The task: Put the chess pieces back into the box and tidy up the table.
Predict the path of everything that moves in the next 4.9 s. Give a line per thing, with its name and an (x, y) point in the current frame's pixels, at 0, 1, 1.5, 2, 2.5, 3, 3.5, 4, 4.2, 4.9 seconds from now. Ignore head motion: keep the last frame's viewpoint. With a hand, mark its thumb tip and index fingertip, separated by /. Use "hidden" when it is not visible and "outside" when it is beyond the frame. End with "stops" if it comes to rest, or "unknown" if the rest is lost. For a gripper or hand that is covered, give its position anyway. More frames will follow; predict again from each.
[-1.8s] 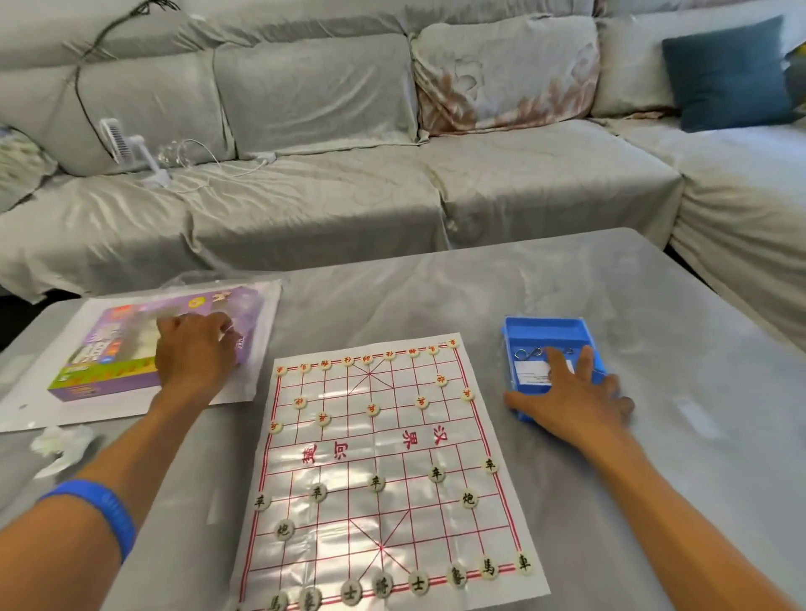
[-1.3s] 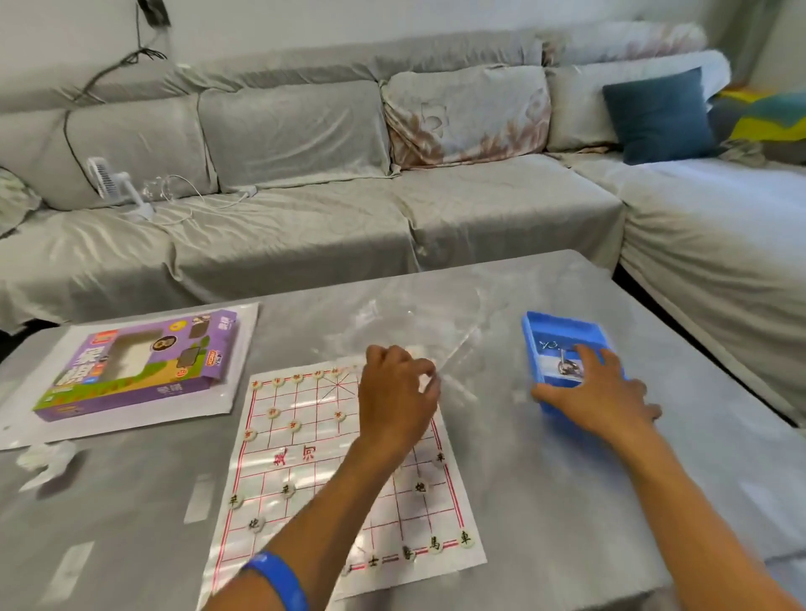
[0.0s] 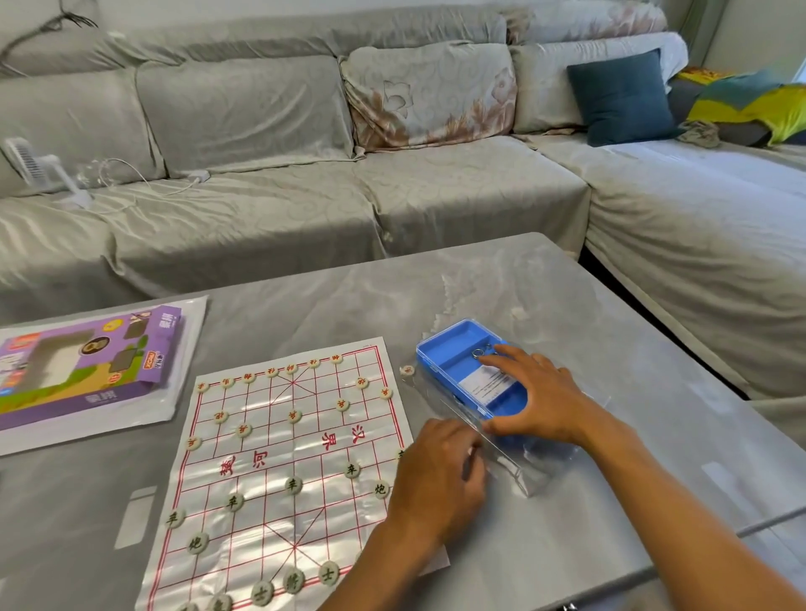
blue plastic case: (481, 374) (500, 376) (498, 366) (502, 364) (517, 350) (494, 344) stops
clear plastic packaging tray: (504, 422) (528, 416) (533, 401) (532, 397) (544, 377) (517, 366) stops
round chess piece with red character: (407, 370) (407, 370) (407, 370) (408, 368) (409, 366) (366, 355) (342, 344) (345, 351) (344, 350) (333, 349)
round chess piece with red character: (443, 370) (443, 370) (443, 370) (443, 370) (443, 370) (431, 365) (422, 362) (423, 368) (423, 373) (413, 367)
left hand: (484, 445)/(484, 433) (483, 428)/(475, 390) (436, 395)/(428, 372) (419, 374)/(411, 359) (414, 359)/(410, 354) (374, 355)/(368, 343) (359, 339)/(353, 333) (365, 350)/(353, 340) (362, 348)/(352, 342) (348, 343)/(337, 333)
right hand: (484, 426)/(481, 355) (500, 404)/(504, 355) (455, 414)/(479, 399) (478, 416)/(486, 402) (496, 380)/(506, 380) (471, 370)/(461, 370) (446, 374)/(439, 368) (430, 376)/(435, 366) (432, 378)/(433, 373) (416, 370)/(425, 369)

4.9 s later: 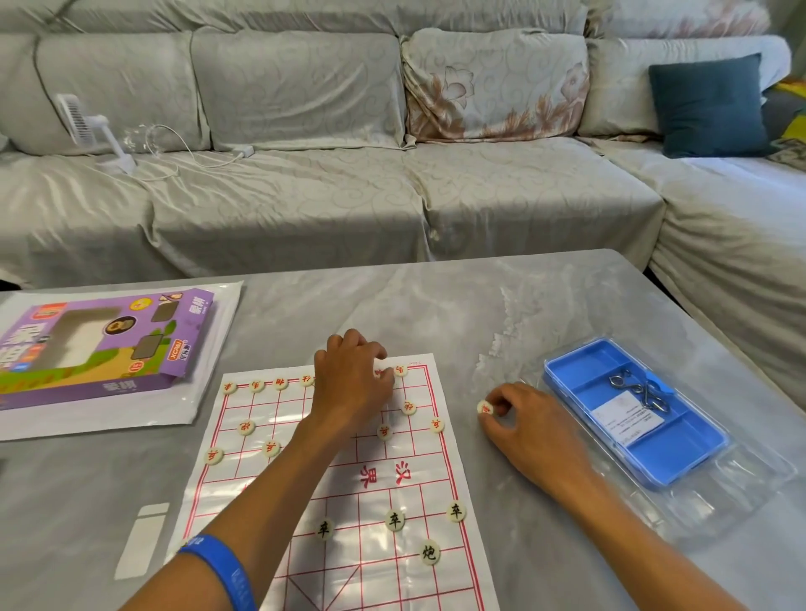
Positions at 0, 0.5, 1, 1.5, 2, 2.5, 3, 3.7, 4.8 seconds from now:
blue plastic case: (636, 411) (636, 411) (636, 411) (636, 411) (636, 411) (636, 411) (636, 411) (691, 447) (648, 442)
purple chess box: (98, 344) (98, 344) (98, 344) (98, 344) (98, 344) (91, 346) (137, 205) (535, 360) (537, 350)
round chess piece with red character: (485, 408) (421, 370) stops
left hand: (398, 360)/(385, 345) (334, 365)/(332, 352) (347, 365)/(344, 350) (428, 405)/(423, 386) (325, 394)/(328, 384) (179, 375)/(167, 338) (228, 304)/(240, 249) (582, 419)/(595, 359) (405, 362)/(417, 339)
right hand: (477, 403)/(485, 402) (413, 371)/(425, 360) (418, 368)/(426, 357) (601, 444)/(597, 432) (520, 425)/(526, 426) (508, 420)/(516, 410) (522, 414)/(523, 413) (666, 485)/(672, 455) (478, 384)/(471, 378)

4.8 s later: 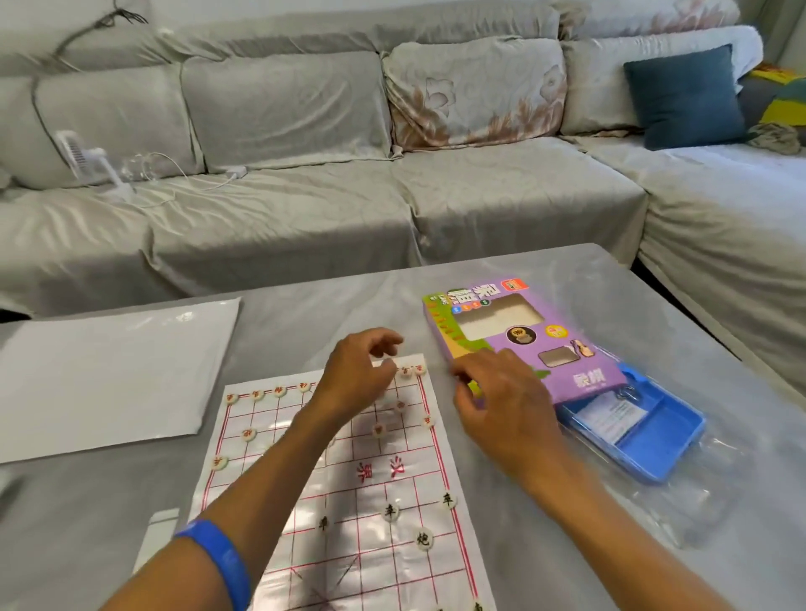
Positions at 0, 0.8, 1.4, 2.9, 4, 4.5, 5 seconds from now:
clear plastic packaging tray: (655, 451) (655, 451) (655, 451) (655, 451) (655, 451) (631, 447) (619, 432)
purple chess box: (519, 340) (519, 340) (519, 340) (519, 340) (519, 340) (527, 327) (537, 327)
left hand: (393, 363)/(403, 340) (382, 394)/(380, 354) (302, 367)/(323, 336) (324, 387)/(342, 363) (388, 401)/(403, 379) (545, 383)/(528, 352) (518, 355)/(535, 343)
right hand: (458, 378)/(452, 373) (390, 399)/(381, 374) (389, 376)/(376, 364) (401, 367)/(385, 343) (458, 377)/(452, 361) (719, 461)/(756, 473) (689, 465)/(712, 457)

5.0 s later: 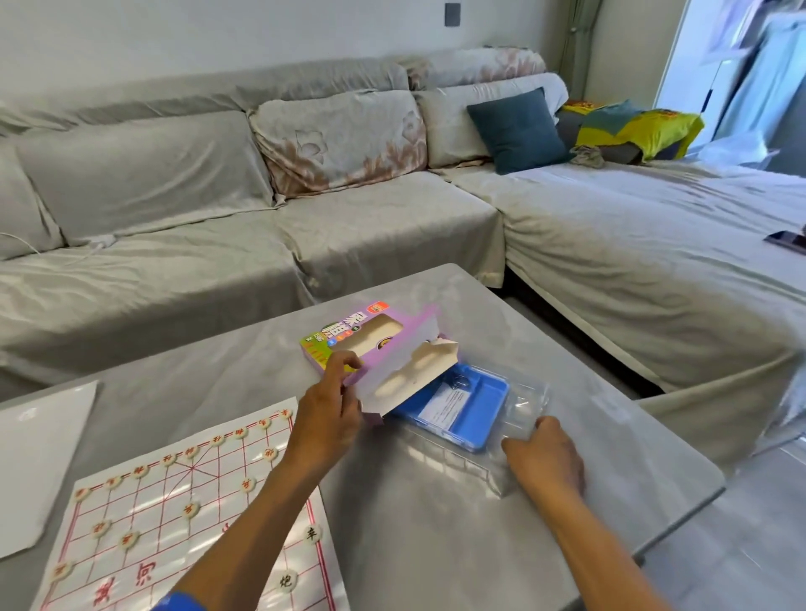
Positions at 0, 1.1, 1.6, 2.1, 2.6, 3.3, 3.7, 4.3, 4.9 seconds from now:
blue plastic case: (453, 403) (445, 396) (455, 397) (449, 392) (447, 397) (407, 385) (390, 401) (396, 384) hidden
clear plastic packaging tray: (479, 426) (473, 414) (482, 413) (479, 413) (479, 416) (428, 394) (405, 407) (410, 386) hidden
purple chess box: (375, 353) (348, 340) (360, 344) (357, 349) (381, 360) (400, 379) (393, 388) (401, 373) (400, 361)
left hand: (355, 382)/(365, 368) (351, 406)/(357, 358) (353, 410)/(368, 364) (373, 406)/(379, 363) (387, 426)/(394, 383) (370, 417)/(371, 378) (332, 430)/(347, 399) (318, 406)/(309, 373) (293, 342)/(297, 295)
right hand: (507, 442)/(528, 430) (525, 450)/(511, 411) (520, 449)/(524, 412) (501, 444)/(517, 412) (475, 459)/(482, 415) (469, 386)/(496, 373) (468, 394)/(453, 378) (486, 364)/(478, 334) (477, 318)/(473, 291)

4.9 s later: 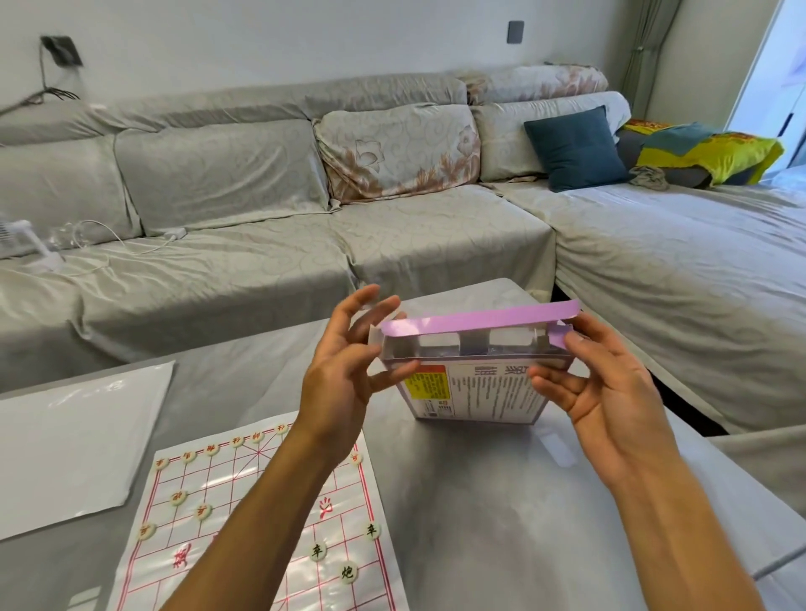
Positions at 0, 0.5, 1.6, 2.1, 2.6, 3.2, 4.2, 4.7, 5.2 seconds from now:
blue plastic case: hidden hidden hidden hidden hidden (449, 393) (451, 372) (461, 338) (463, 308)
purple chess box: (476, 372) (484, 361) (475, 356) (476, 359) (474, 364) (468, 417) (463, 384) (476, 344) (474, 312)
left hand: (379, 343)/(386, 299) (408, 313)/(413, 291) (409, 312)/(421, 300) (422, 324)/(427, 312) (423, 349)/(409, 305) (468, 489)/(465, 458) (416, 445)/(407, 403) (410, 396)/(398, 375) (417, 408)/(399, 373)
right hand: (564, 337)/(560, 310) (560, 307)/(546, 285) (544, 309)/(534, 303) (528, 329)/(532, 319) (516, 355)/(530, 317) (537, 449)/(556, 421) (503, 416)/(506, 398) (457, 385)/(495, 360) (455, 335)/(499, 321)

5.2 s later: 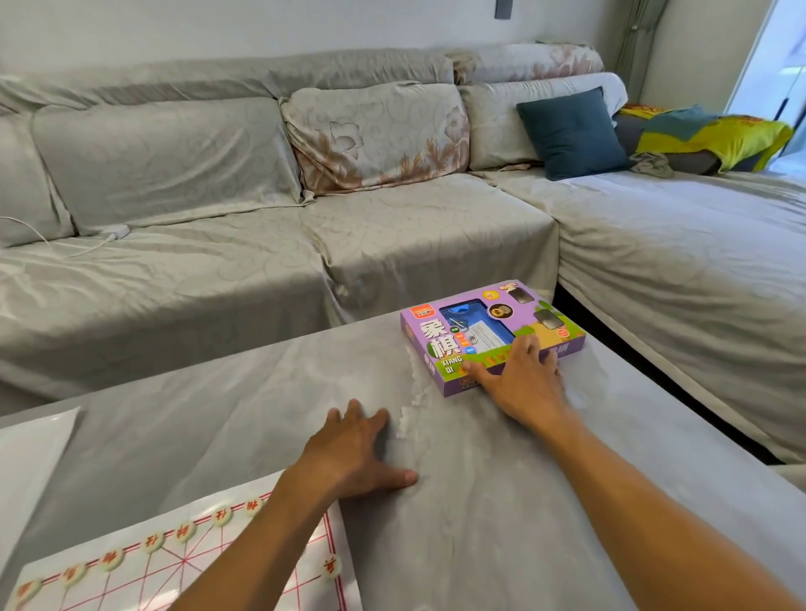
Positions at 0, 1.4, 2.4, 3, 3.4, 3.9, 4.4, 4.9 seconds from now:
blue plastic case: (476, 328) (446, 353) hidden hidden hidden hidden hidden hidden
purple chess box: (492, 334) (465, 360) (465, 360) (465, 360) (465, 360) hidden hidden hidden
white plastic bag: (28, 472) (28, 472) outside outside hidden hidden hidden hidden
left hand: (418, 473)/(391, 416) (198, 530)/(177, 458) outside outside unknown
right hand: (464, 362)/(519, 340) (330, 509)/(368, 446) outside outside unknown

